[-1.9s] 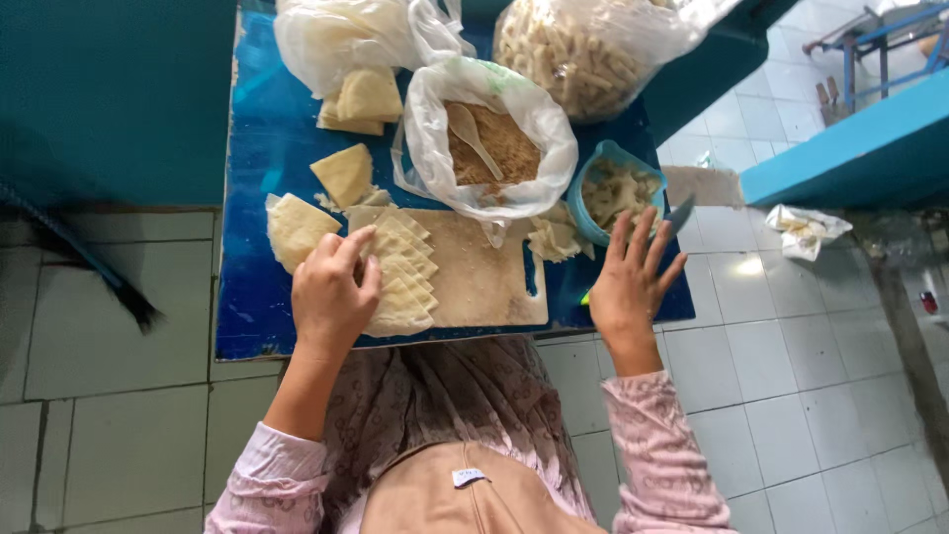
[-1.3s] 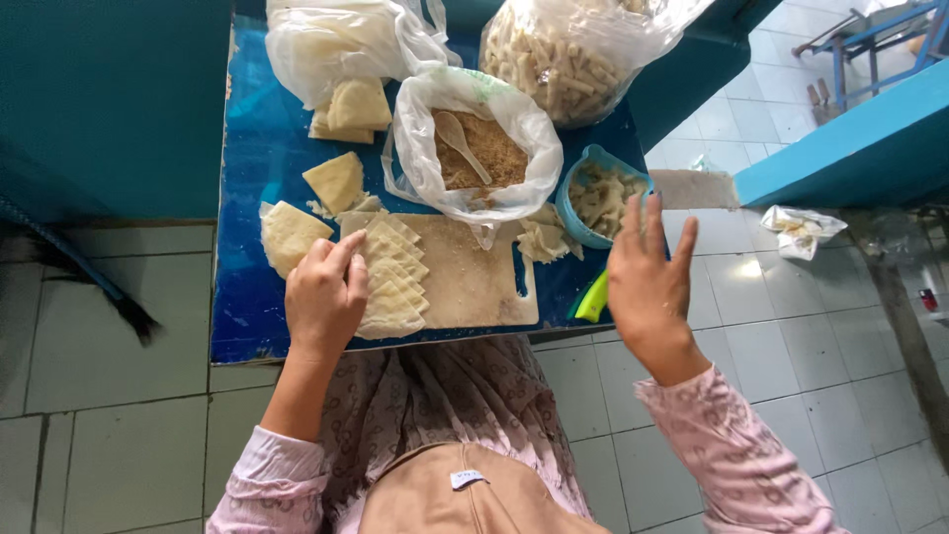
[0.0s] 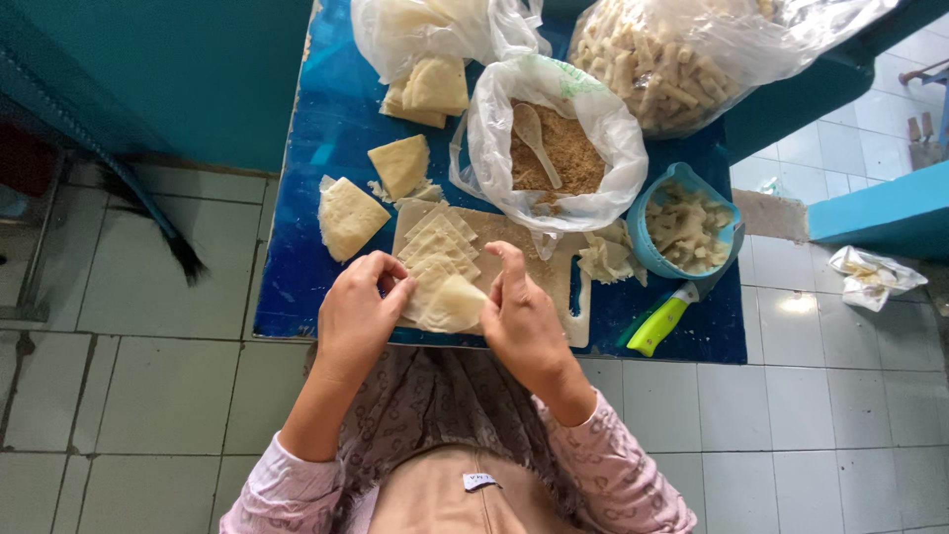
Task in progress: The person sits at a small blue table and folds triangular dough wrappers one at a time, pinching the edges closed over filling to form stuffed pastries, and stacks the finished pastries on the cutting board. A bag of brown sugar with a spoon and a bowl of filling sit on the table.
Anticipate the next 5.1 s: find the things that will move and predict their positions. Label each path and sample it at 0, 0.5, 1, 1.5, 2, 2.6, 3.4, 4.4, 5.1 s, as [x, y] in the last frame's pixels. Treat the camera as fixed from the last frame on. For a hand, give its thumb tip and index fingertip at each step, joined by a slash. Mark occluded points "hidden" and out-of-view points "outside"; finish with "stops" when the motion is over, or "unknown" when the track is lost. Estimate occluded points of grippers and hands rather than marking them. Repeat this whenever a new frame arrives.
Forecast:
small plastic spoon: [535, 142] [535, 142] [518, 150] [529, 160] [578, 172] [586, 191] [584, 230] [550, 296] [520, 124]
triangular dough wrapper: [452, 306] [521, 309] stops
left hand: [410, 282]/[398, 281] [442, 305]/[434, 292] [486, 321]/[478, 315] [493, 323]/[497, 298] [493, 327]/[494, 297] [488, 325]/[485, 288] [486, 320]/[483, 281] [492, 320]/[483, 276] [499, 331]/[501, 323]
right hand: [491, 302]/[495, 244] [568, 253]/[572, 244] [543, 184]/[549, 176] [552, 145]/[553, 142] [601, 165]/[594, 167] [628, 193]/[616, 193] [637, 242]/[627, 239] [560, 340]/[560, 326] [532, 318]/[542, 315]

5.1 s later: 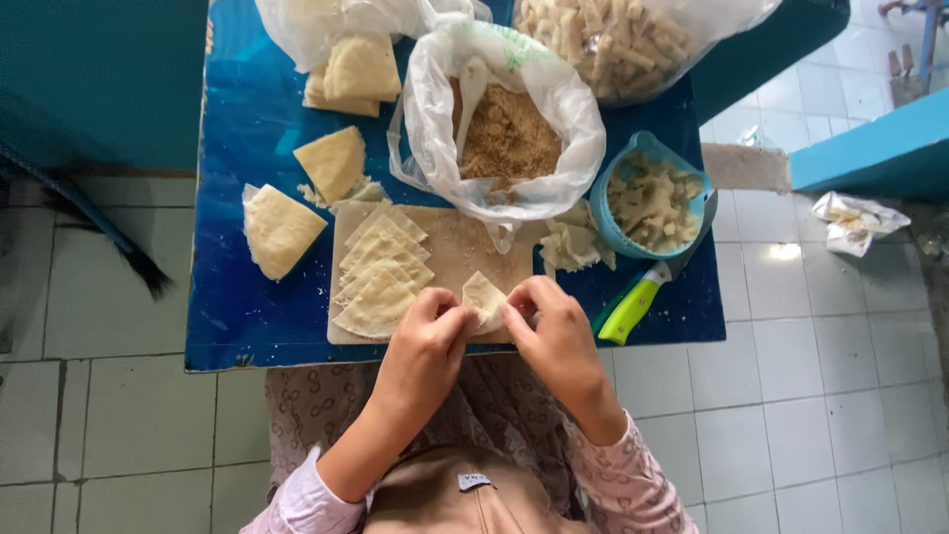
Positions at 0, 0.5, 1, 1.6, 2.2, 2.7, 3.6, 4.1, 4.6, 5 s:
triangular dough wrapper: [483, 304] [479, 300] [478, 299] [476, 295] [474, 294] [473, 287] [468, 298] [465, 282] hidden hidden
left hand: [470, 325]/[471, 317] [472, 321]/[465, 307] [470, 324]/[465, 311] [474, 319]/[466, 313] [456, 326]/[457, 313] [461, 316]/[461, 307] [435, 334]/[449, 281] [332, 308]/[307, 261] [350, 276]/[338, 266] [362, 270]/[352, 264]
right hand: [505, 306]/[515, 301] [492, 310]/[502, 297] [490, 327]/[493, 315] [489, 311]/[497, 311] [485, 321]/[488, 307] [484, 313]/[486, 301] [476, 318]/[475, 295] [470, 291]/[469, 259] outside [441, 321]/[420, 302]

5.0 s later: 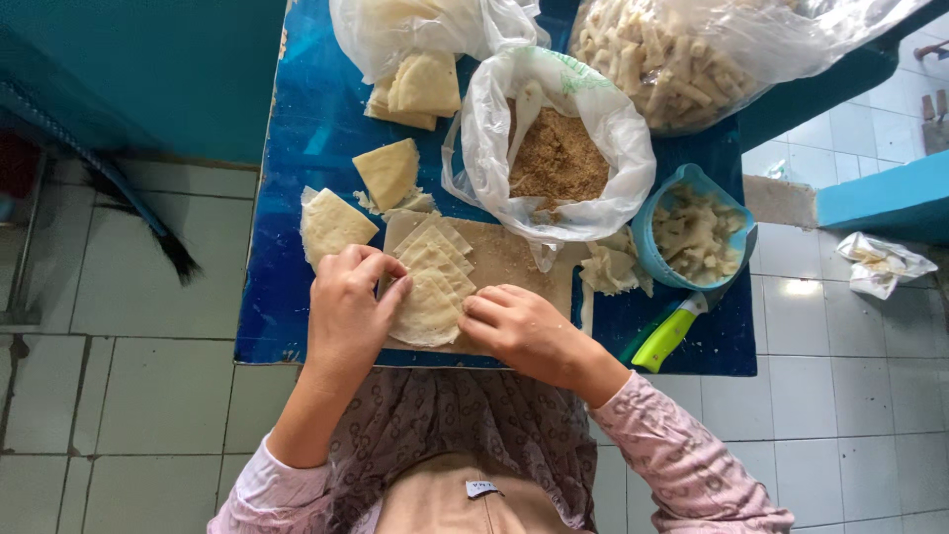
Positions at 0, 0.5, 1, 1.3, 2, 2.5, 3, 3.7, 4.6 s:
small plastic spoon: [523, 119] [523, 119] [521, 118] [524, 114] [566, 128] [589, 164] [583, 174] [533, 318] [554, 220]
triangular dough wrapper: [426, 316] [497, 319] stops
left hand: [407, 283]/[398, 276] [401, 282]/[397, 274] [473, 327]/[467, 316] [478, 328]/[476, 322] [484, 329]/[480, 300] [479, 330]/[478, 302] [474, 329]/[473, 300] [469, 326]/[465, 295] [478, 327]/[477, 293]
right hand: [480, 340]/[461, 319] [572, 325]/[551, 304] [495, 143]/[516, 150] [524, 138]/[535, 139] [589, 135]/[592, 136] [614, 155]/[619, 158] [610, 164]/[614, 167] [573, 321]/[571, 319] [565, 274]/[569, 260]

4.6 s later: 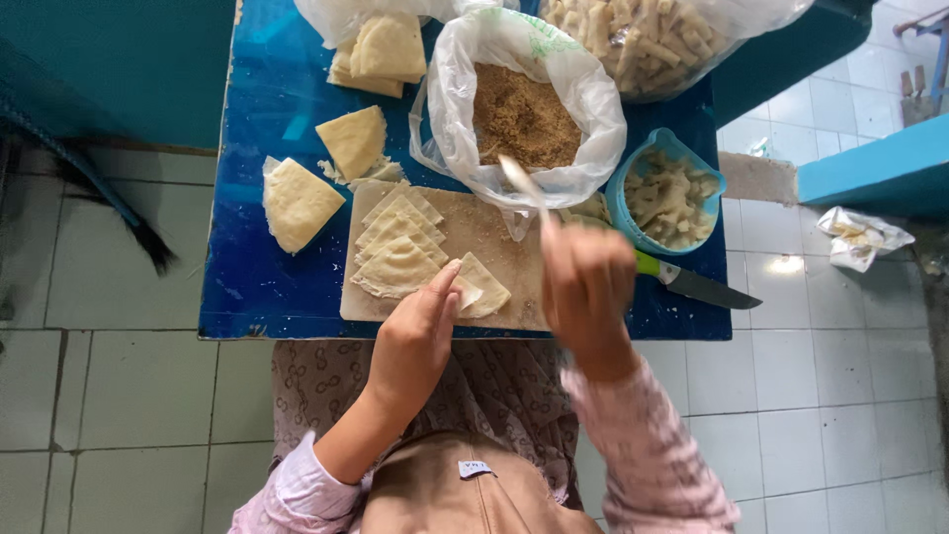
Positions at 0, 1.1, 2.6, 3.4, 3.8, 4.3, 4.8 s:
small plastic spoon: [526, 185] [497, 121] stops
triangular dough wrapper: [479, 289] [475, 284] [471, 279] [470, 300] [464, 306] [467, 294] hidden
left hand: [455, 299]/[452, 265] [457, 314]/[466, 292] [463, 299]/[456, 290] [445, 329]/[454, 281] [454, 330]/[460, 298] [441, 320]/[459, 272] [331, 242]/[282, 192]
right hand: [539, 239]/[542, 223] [492, 326]/[481, 301] [480, 299]/[481, 289] [477, 320]/[480, 290] [475, 330]/[470, 308] [478, 312]/[474, 287] [589, 170]/[599, 176]

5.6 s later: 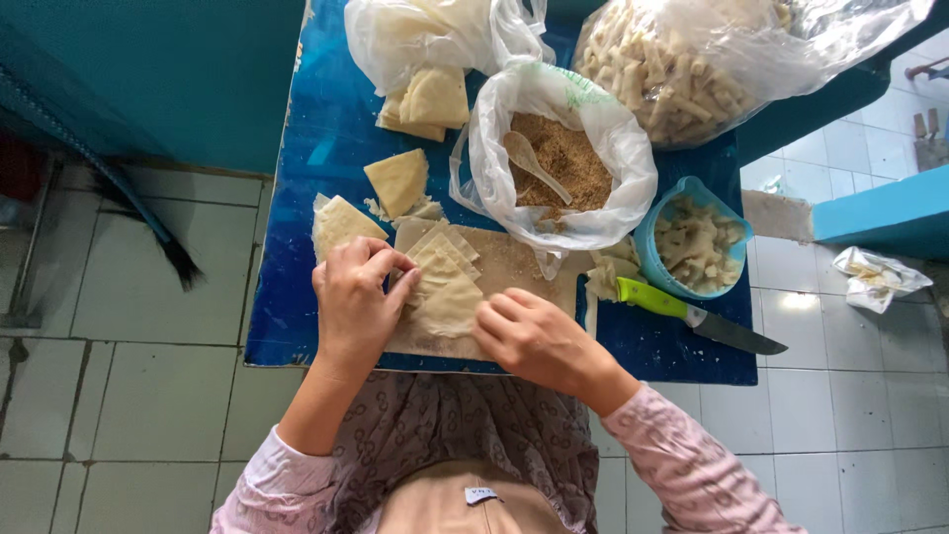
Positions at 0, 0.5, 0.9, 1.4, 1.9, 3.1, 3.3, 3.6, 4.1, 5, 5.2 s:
small plastic spoon: [534, 165] [528, 166] [576, 178] [594, 189] [524, 320] [570, 158] stops
triangular dough wrapper: [449, 309] [505, 320] [505, 320] [505, 320] [496, 321] [500, 320] [499, 319] [494, 314] stops
left hand: [417, 273]/[409, 271] [457, 325]/[446, 319] [484, 332]/[475, 322] [475, 327]/[468, 307] [469, 329]/[464, 301] [483, 334]/[480, 321] [485, 336]/[482, 323] [484, 334]/[486, 308] [480, 360]/[484, 328] [482, 338]/[475, 332] [480, 329]/[468, 320]
right hand: [494, 338]/[485, 326] [553, 193]/[565, 193] [610, 184]/[608, 181] [636, 193]/[633, 191] [572, 328]/[566, 323] [516, 321]/[534, 319] [518, 323]/[521, 322] [504, 332]/[505, 317] [504, 347]/[505, 328] [498, 337]/[503, 331] [497, 330]/[505, 324]

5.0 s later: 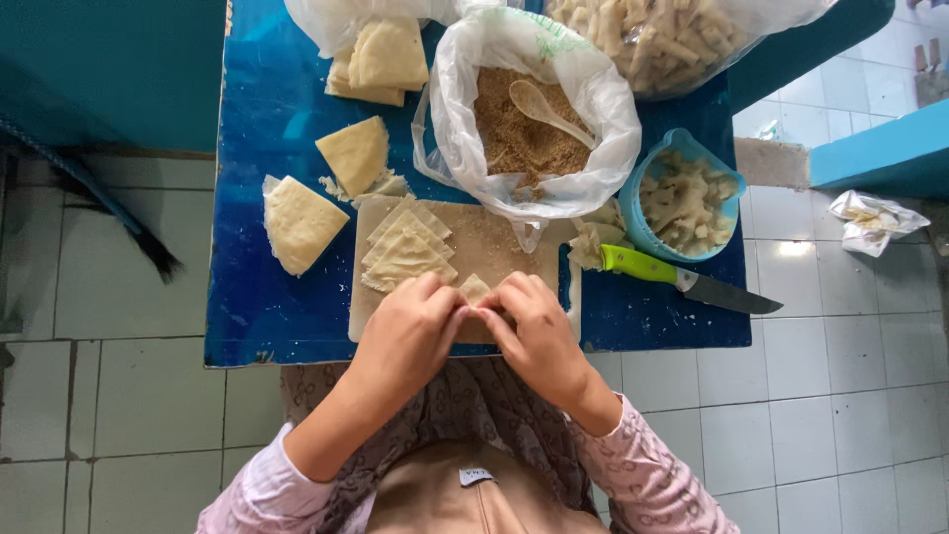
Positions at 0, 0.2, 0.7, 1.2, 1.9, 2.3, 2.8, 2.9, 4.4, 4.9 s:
small plastic spoon: [547, 113] [547, 113] [547, 113] [547, 113] [547, 113] [547, 113] [547, 113] [547, 113] [546, 114] [560, 132]
triangular dough wrapper: [405, 264] [405, 264] [405, 264] [405, 264] [405, 264] [405, 264] [405, 264] [405, 264] [477, 282] [468, 288]
left hand: [466, 314]/[458, 308] [463, 304]/[450, 296] [459, 330]/[450, 322] [438, 347]/[451, 298] [463, 330]/[463, 286] [384, 281]/[334, 230] [376, 249]/[313, 201] [372, 248]/[333, 215] [455, 290]/[446, 281] [442, 296]/[437, 281]
right hand: [482, 312]/[487, 305] [482, 304]/[490, 298] [479, 327]/[480, 311] [474, 319]/[474, 306] [483, 325]/[485, 290] [478, 306]/[479, 268] [779, 11]/outside unknown

